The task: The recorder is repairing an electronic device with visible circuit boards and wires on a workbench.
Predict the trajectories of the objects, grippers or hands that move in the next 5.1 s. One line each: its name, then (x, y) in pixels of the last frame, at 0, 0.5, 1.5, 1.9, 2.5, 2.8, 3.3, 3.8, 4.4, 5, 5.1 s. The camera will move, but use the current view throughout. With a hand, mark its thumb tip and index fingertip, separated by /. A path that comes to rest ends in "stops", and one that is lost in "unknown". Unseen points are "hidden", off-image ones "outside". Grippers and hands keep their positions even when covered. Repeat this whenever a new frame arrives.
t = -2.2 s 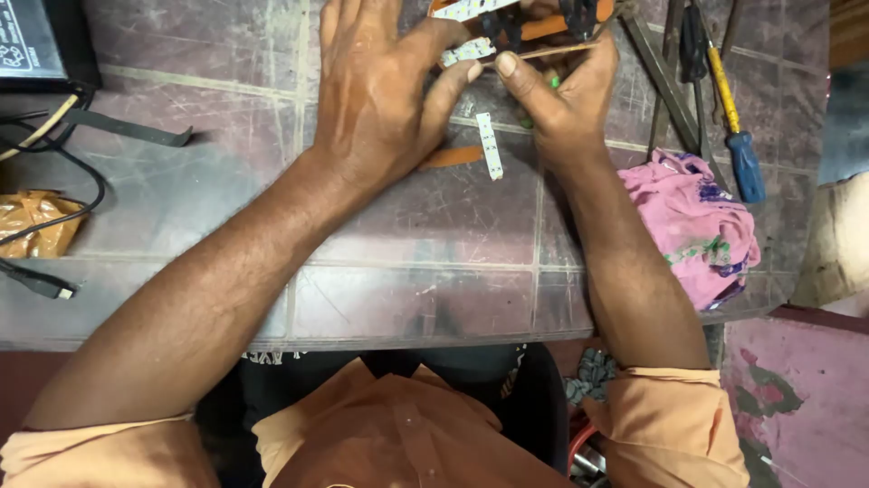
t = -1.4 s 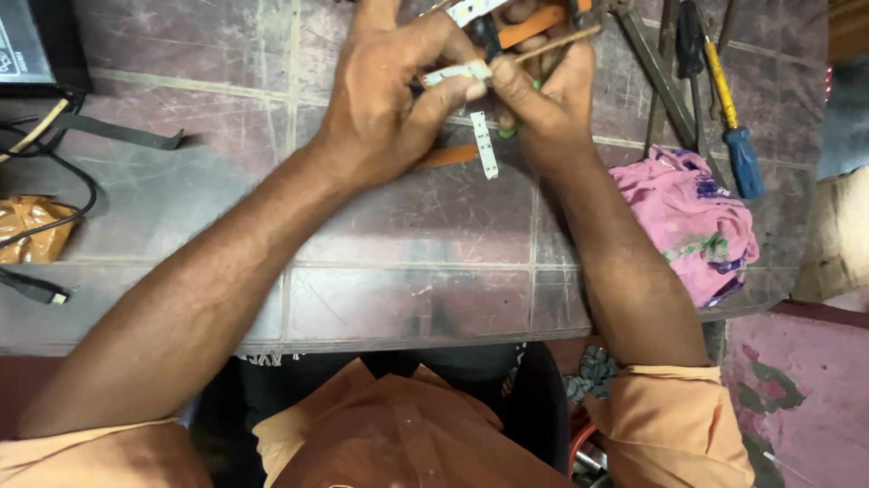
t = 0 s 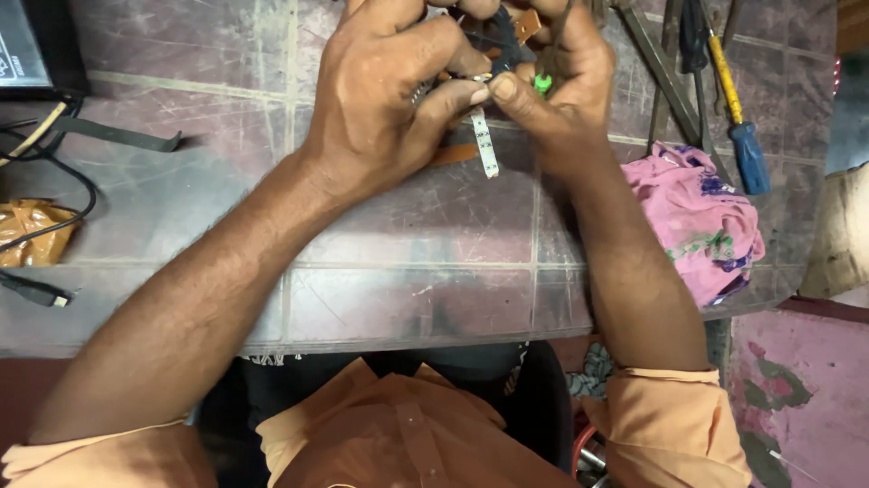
LED strip assembly on ring circuit board: (496, 47) (520, 55) (512, 46) (512, 47) (502, 52) (492, 46) (480, 33) (481, 37) (479, 43) (468, 53) (468, 57)
black notched plastic ring: (500, 34) (473, 41) (428, 42) (407, 33) (374, 20) (374, 20) (374, 20) (374, 20) (374, 20) hidden hidden
black notched plastic ring: hidden hidden hidden hidden (499, 68) hidden hidden hidden hidden (468, 33) (468, 36)
small green-handled screwdriver: (542, 84) (552, 76) (571, 61) (562, 63) (547, 74) (539, 80) (536, 76) (548, 73) (536, 79) (521, 84) (522, 85)
left hand: (484, 84)/(471, 74) (518, 151)/(507, 152) outside/(415, 30) (436, 74)/(431, 43) (466, 100)/(462, 60) (454, 74)/(445, 39) (459, 81)/(463, 9) (455, 74)/(460, 13) (458, 85)/(472, 21) (454, 68)/(439, 61) (453, 74)/(437, 69)
right hand: (498, 81)/outside (497, 32)/(508, 8) (527, 41)/(532, 21) (524, 55)/(524, 12) (515, 34)/(501, 39) (496, 84)/(511, 0) (482, 58)/(507, 1) (488, 55)/outside (479, 67)/(508, 7) (457, 87)/(476, 11) (457, 93)/(476, 12)

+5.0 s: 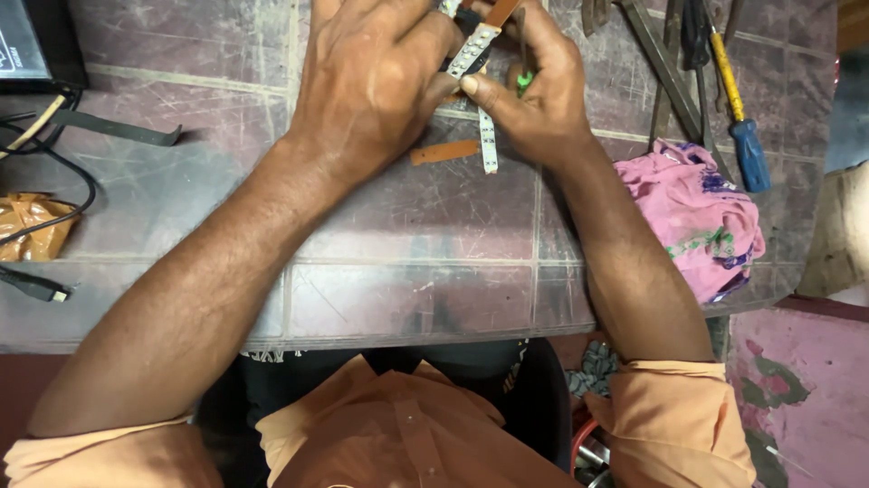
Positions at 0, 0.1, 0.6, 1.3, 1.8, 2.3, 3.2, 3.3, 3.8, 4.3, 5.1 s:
LED strip assembly on ring circuit board: (471, 47) (471, 52) (474, 53) (467, 40) (473, 46) (469, 38) (452, 46) (458, 49) (471, 49) (476, 45) (468, 48)
small green-handled screwdriver: (524, 80) (525, 81) (525, 80) (540, 63) (539, 76) (519, 71) (550, 74) (556, 69) (547, 69) (536, 67) (531, 74)
left hand: (457, 62)/(443, 55) (456, 68)/(440, 63) (456, 73)/(451, 54) (467, 94)/(440, 18) (464, 70)/(448, 44) (460, 66)/(442, 47) (423, 44)/outside (420, 42)/outside (430, 37)/outside (447, 52)/(431, 18) (423, 50)/(438, 8)
right hand: (459, 82)/(479, 6) (459, 88)/(479, 6) (466, 74)/(479, 15) (487, 66)/outside (473, 78)/outside (465, 53)/outside (479, 78)/(497, 7) (483, 73)/outside (486, 71)/outside (454, 68)/(503, 14) (449, 74)/(510, 21)

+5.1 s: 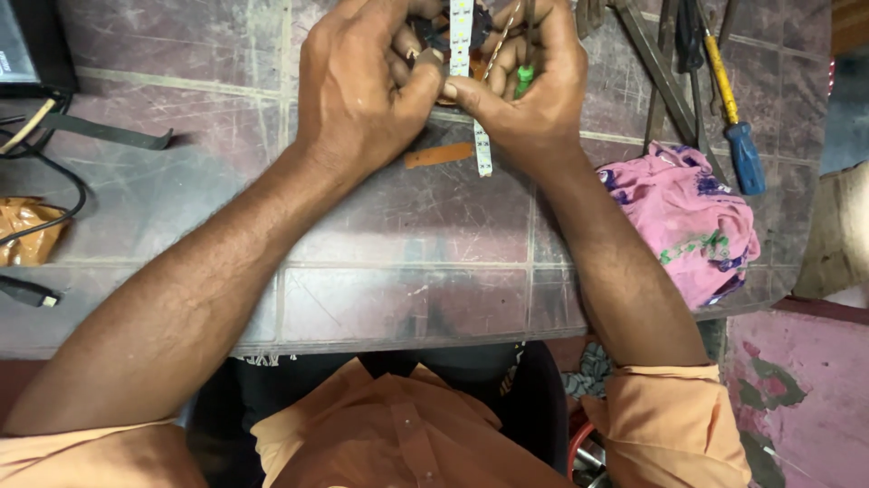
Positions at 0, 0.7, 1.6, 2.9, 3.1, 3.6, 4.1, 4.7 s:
LED strip assembly on ring circuit board: (462, 52) (451, 50) (453, 68) (517, 49) (521, 48) (606, 62) (696, 219) (674, 201)
black notched plastic ring: hidden hidden hidden (381, 11) (381, 11) (381, 11) (381, 11) (407, 49)
black notched plastic ring: (451, 27) (449, 37) (441, 25) (394, 8) (387, 6) (395, 15) (405, 24) (418, 34)
small green-handled screwdriver: (524, 76) (523, 76) (520, 87) (602, 40) (603, 37) hidden hidden hidden
left hand: (417, 54)/(430, 12) (436, 70)/(442, 25) (408, 22)/(418, 3) outside (362, 5)/outside (387, 45)/outside (379, 26)/outside (382, 32)/outside
right hand: (443, 77)/(502, 24) (475, 58)/(481, 37) (458, 60)/(471, 12) (583, 14)/outside (584, 12)/outside (602, 1)/outside outside outside

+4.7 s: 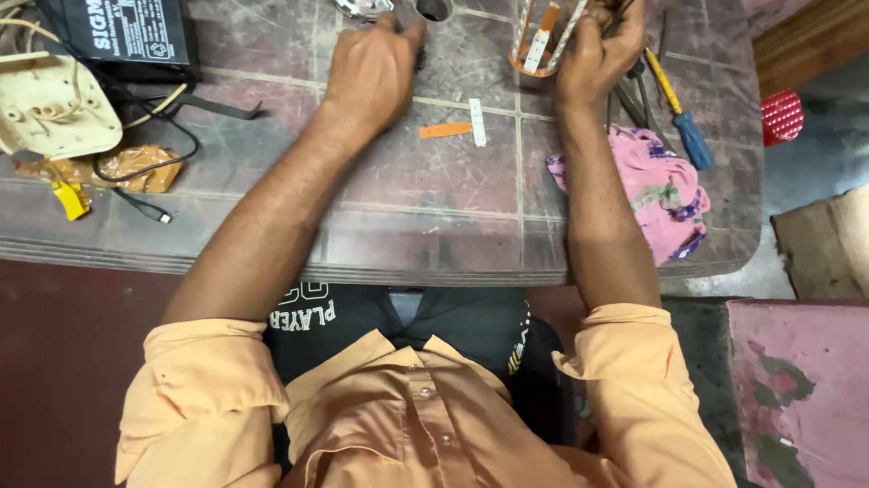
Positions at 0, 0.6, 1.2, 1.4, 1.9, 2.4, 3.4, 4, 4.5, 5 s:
LED strip assembly on ring circuit board: (545, 33) (607, 15) (507, 14) stops
black notched plastic ring: (418, 49) (434, 69) (453, 52) (456, 45) (491, 20) (492, 22) (443, 30) (446, 54) (387, 34) (307, 8)
black notched plastic ring: (425, 43) (435, 46) (449, 33) (452, 29) (407, 8) (429, 20) (437, 25) (441, 52) hidden hidden
small green-handled screwdriver: hidden hidden hidden (566, 58) (539, 52) (518, 82) hidden hidden hidden hidden
left hand: (402, 52)/(415, 22) (431, 43)/(434, 22) (440, 24)/(440, 8) (442, 20)/(439, 0) outside (424, 6)/(418, 10) (427, 27)/(435, 15) (445, 72)/(442, 44) unknown
right hand: (590, 14)/(598, 10) outside/(615, 18) (582, 9)/(596, 11) (533, 18)/(550, 15) (507, 19)/(515, 25) (498, 24)/(501, 4) (472, 63)/(458, 34) (441, 90)/(454, 21) (458, 56)/(477, 9) (604, 10)/(621, 27)

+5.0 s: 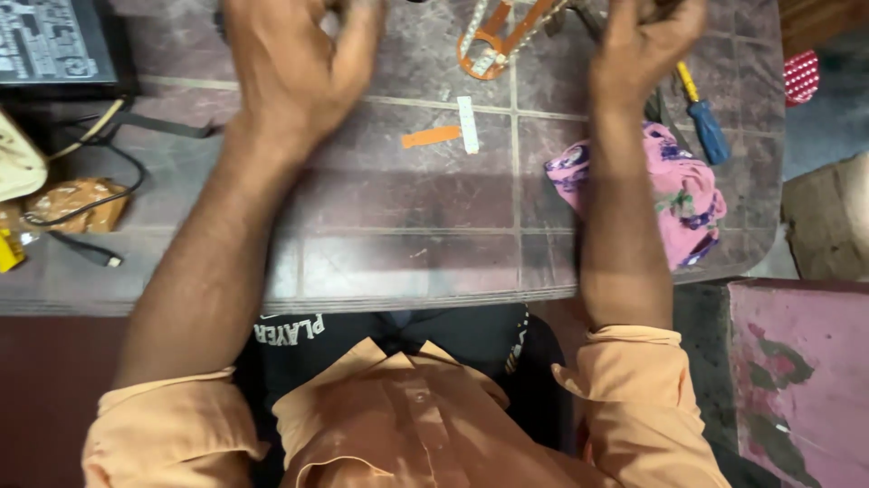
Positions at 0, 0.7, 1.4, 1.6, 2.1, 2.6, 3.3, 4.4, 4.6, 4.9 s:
LED strip assembly on ring circuit board: (496, 38) (496, 38) (529, 11) outside outside (454, 2) outside outside (432, 1) (436, 20)
small green-handled screwdriver: hidden hidden (545, 71) (533, 78) (581, 64) (593, 50) hidden (599, 85) (540, 92) (525, 96)
right hand: outside (537, 17)/(563, 11) (557, 5)/(529, 8) (544, 7)/outside (537, 15)/outside (540, 16)/outside (504, 57)/(518, 56) (563, 30)/(584, 10) (475, 75)/(493, 38) (466, 77)/(476, 48)

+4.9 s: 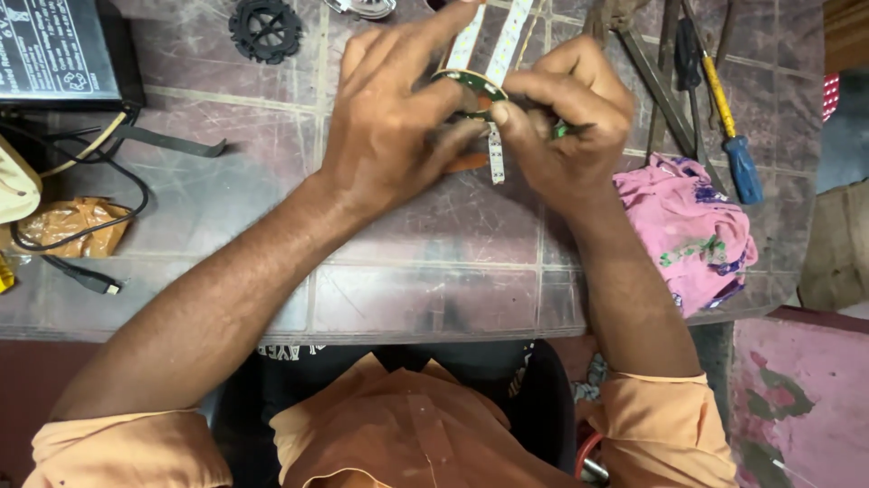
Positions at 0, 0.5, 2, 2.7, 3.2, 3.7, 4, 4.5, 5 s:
LED strip assembly on ring circuit board: (486, 61) (524, 84) (516, 38) (485, 56) (471, 48) (473, 56) stops
small green-handled screwdriver: (561, 130) (578, 121) (570, 110) (584, 109) (592, 108) (579, 110) (570, 111) hidden hidden
short white LED strip piece: (496, 153) (496, 153) (496, 153) (498, 144) (552, 133) (547, 118) (519, 123) hidden hidden
short orange circuit strip piece: (464, 163) (464, 163) (464, 163) (462, 156) (503, 119) (500, 93) (473, 116) (489, 40) hidden
left hand: (476, 127)/(462, 106) (496, 133)/(487, 46) (476, 108)/(459, 35) (446, 86)/(427, 62) (427, 79)/(420, 38) (492, 109)/(470, 50) (492, 127)/(478, 101) (438, 30)/outside (393, 40)/outside
right hand: (498, 104)/(512, 72) (567, 77)/(563, 98) (507, 98)/(520, 80) (493, 156)/(497, 130) (542, 125)/(533, 103) (543, 100)/(545, 83) (516, 111)/(518, 93) (514, 53)/(527, 40) (508, 73)/outside

